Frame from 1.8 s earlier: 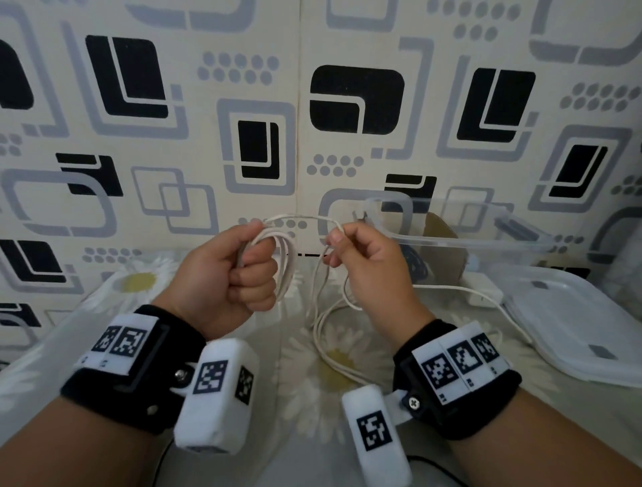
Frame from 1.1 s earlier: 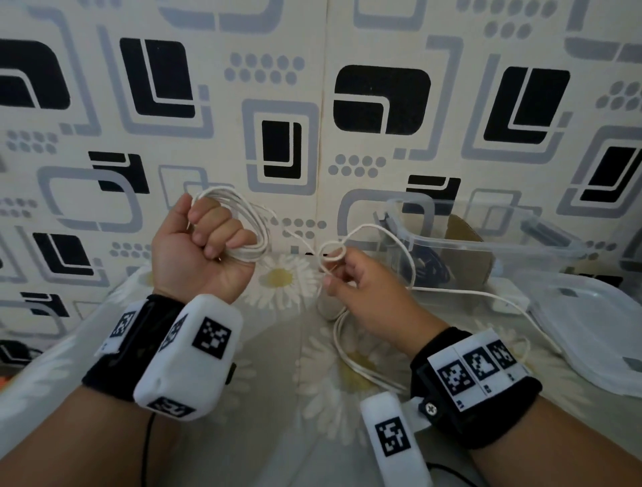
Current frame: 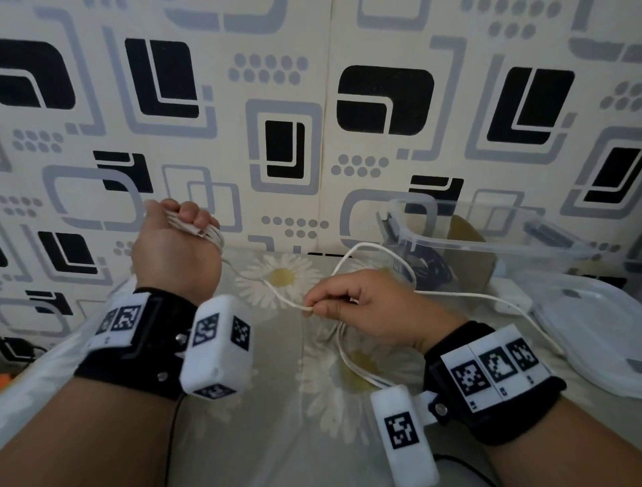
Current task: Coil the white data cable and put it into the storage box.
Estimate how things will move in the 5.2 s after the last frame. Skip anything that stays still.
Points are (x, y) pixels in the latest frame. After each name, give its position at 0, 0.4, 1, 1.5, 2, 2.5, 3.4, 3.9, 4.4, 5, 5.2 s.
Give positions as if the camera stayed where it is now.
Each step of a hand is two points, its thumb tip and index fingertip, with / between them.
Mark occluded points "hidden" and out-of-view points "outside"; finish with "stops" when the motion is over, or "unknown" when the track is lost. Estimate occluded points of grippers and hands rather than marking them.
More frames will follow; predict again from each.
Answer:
white data cable: (214, 237) (243, 207) (280, 226) (309, 269) (321, 262) (258, 238) (236, 236) (247, 228) (265, 230) (292, 247) (289, 245)
left hand: (161, 198)/(175, 207) (253, 206)/(267, 233) (291, 231)/(286, 259) (314, 259)/(306, 289) (310, 250)/(283, 283) (216, 204)/(211, 234) (182, 197)/(185, 225) (214, 192)/(215, 226) (254, 206)/(251, 241) (258, 200)/(248, 230) (251, 197)/(248, 227)
right hand: (315, 306)/(300, 303) (322, 279)/(306, 280) (324, 268)/(314, 276) (348, 246)/(341, 259) (363, 227)/(343, 259) (327, 286)/(337, 317) (338, 282)/(334, 273) (370, 259)/(356, 240) (310, 280)/(324, 194) (323, 271)/(311, 288) (316, 281)/(296, 288)

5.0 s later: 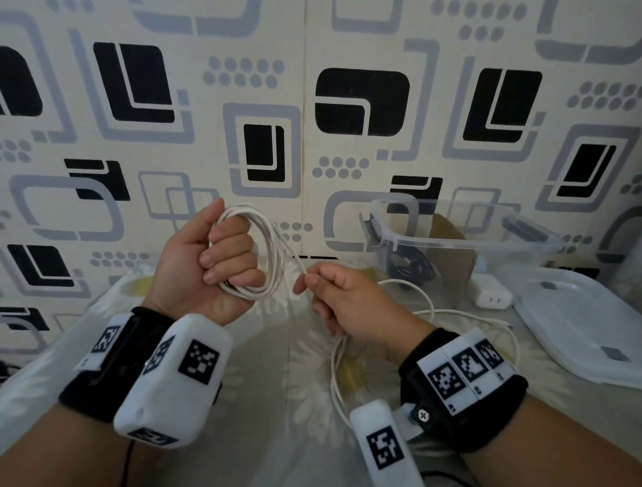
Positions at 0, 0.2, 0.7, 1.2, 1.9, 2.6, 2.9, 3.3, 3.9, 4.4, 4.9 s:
white data cable: (274, 251) (271, 250) (230, 249) (249, 251) (298, 273) (294, 267) (267, 246) (244, 248) (192, 267) (251, 253) (291, 270)
left hand: (237, 205)/(228, 236) (230, 202)/(227, 234) (184, 210)/(187, 224) (217, 203)/(248, 230) (295, 244)/(307, 312) (320, 276)/(311, 293) (285, 241)/(267, 267) (199, 201)/(214, 241) (127, 214)/(164, 216) (242, 212)/(282, 246) (270, 221)/(279, 274)
right hand: (306, 274)/(295, 292) (300, 285)/(280, 293) (299, 312)/(288, 294) (292, 305)/(270, 289) (303, 285)/(327, 284) (302, 270)/(337, 290) (294, 292)/(309, 298) (349, 249)/(334, 266) (340, 286)/(332, 290) (300, 290)/(292, 292) (341, 252)/(327, 261)

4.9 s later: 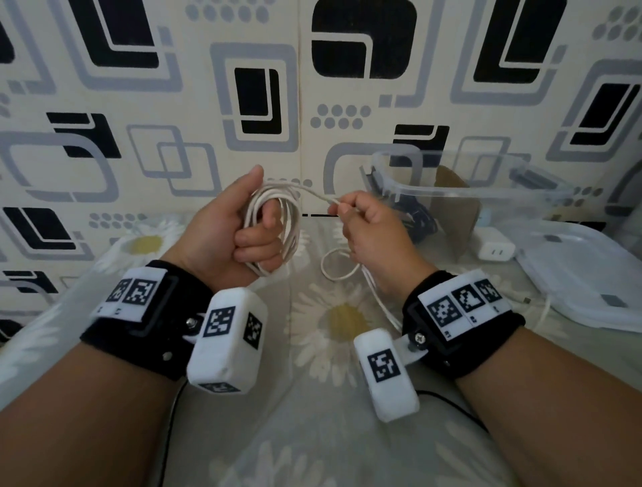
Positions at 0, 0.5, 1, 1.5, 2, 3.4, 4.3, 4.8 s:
white data cable: (289, 221) (277, 212) (214, 192) (218, 203) (243, 191) (246, 194) (253, 222) (270, 207)
left hand: (265, 168)/(276, 221) (237, 166)/(251, 190) (149, 157)/(148, 159) (186, 160)/(199, 167) (252, 188)/(263, 196) (199, 156)/(205, 178) (256, 181)/(264, 193) (288, 208)/(292, 236)
right hand: (340, 204)/(326, 213) (311, 228)/(296, 237) (314, 279)/(283, 247) (295, 280)/(281, 260) (303, 274)/(276, 260) (312, 220)/(316, 253) (300, 258)/(285, 256) (307, 266)/(313, 251)

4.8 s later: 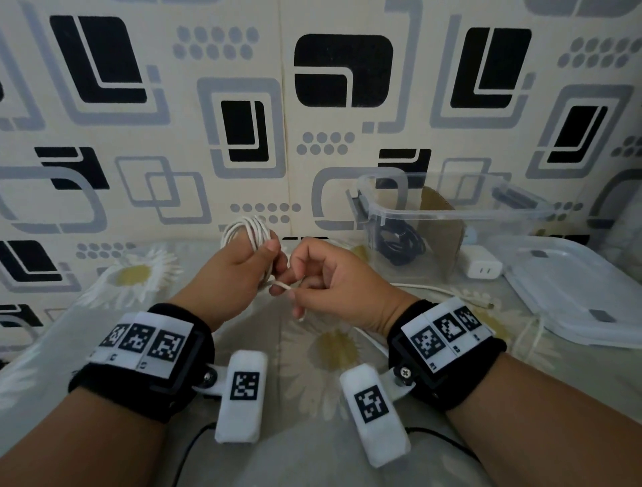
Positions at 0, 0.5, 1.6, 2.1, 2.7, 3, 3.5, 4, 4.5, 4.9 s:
white data cable: (257, 236) (280, 264) (228, 250) (240, 259) (276, 258) (278, 250) (278, 264) (259, 242) (221, 237) (198, 218)
left hand: (274, 235)/(280, 263) (323, 285)/(300, 293) (215, 189)/(227, 223) (259, 213)/(263, 235) (274, 227)/(276, 278) (297, 248)/(263, 287) (270, 220)/(260, 258) (206, 177)/(219, 222) (159, 190)/(160, 219) (122, 178)/(126, 205)
right hand: (295, 293)/(300, 278) (288, 284)/(319, 268) (306, 245)/(291, 261) (311, 263)/(291, 243) (315, 233)/(321, 246) (325, 225)/(333, 242) (296, 262)/(308, 245) (290, 268)/(283, 288) (316, 244)/(320, 275) (361, 191)/(350, 216)

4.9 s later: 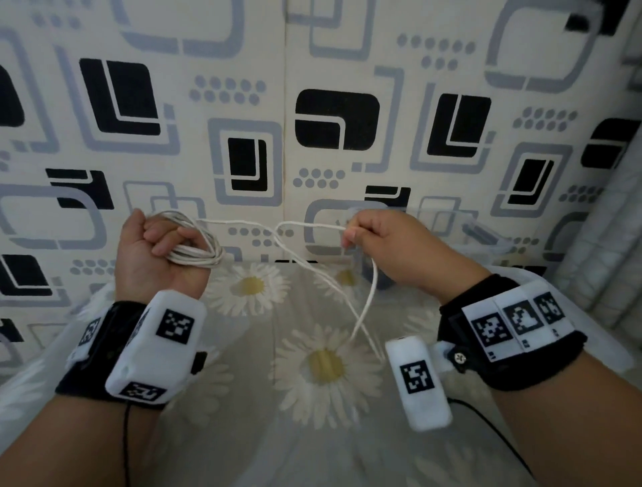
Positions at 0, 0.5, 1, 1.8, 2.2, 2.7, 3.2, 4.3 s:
white data cable: (211, 246) (200, 194) (345, 5) outside outside outside (323, 96) (306, 173)
left hand: (143, 207)/(147, 232) (110, 127)/(115, 160) outside unknown
right hand: (351, 227)/(341, 248) (426, 224)/(425, 248) (380, 207)/(356, 197) (382, 175)/(386, 197) (453, 152)/(437, 134) (439, 138)/(421, 183) (402, 221)/(374, 231) (384, 253)/(344, 267)

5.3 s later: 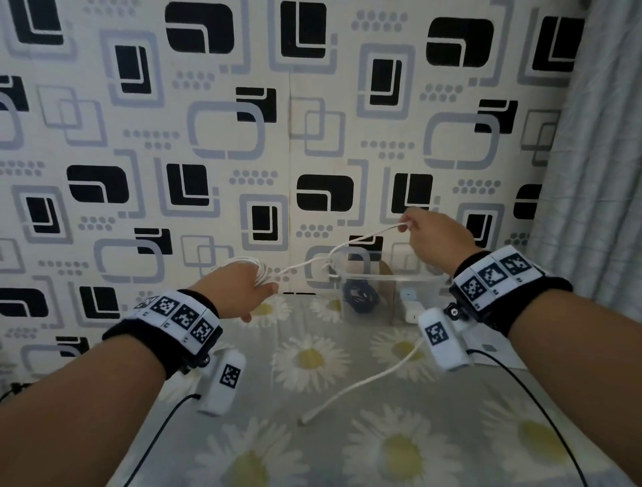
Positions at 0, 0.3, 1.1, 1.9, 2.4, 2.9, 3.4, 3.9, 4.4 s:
white data cable: (261, 271) (237, 271) (257, 237) (266, 292) (294, 285) (299, 285) (301, 257) (259, 245) (270, 288)
left hand: (277, 280)/(253, 289) (245, 271)/(225, 290) (267, 240)/(258, 259) (283, 299)/(256, 316) (297, 258)/(283, 282) (302, 253)/(283, 280) (279, 208)/(274, 237) (244, 199)/(241, 217) (268, 251)/(270, 263)
right hand: (416, 222)/(401, 229) (450, 241)/(446, 247) (310, 233)/(290, 257) (395, 187)/(389, 206) (312, 245)/(300, 255) (320, 245)/(320, 264) (316, 256)/(311, 280) (310, 290)/(313, 297) (291, 289)/(282, 293)

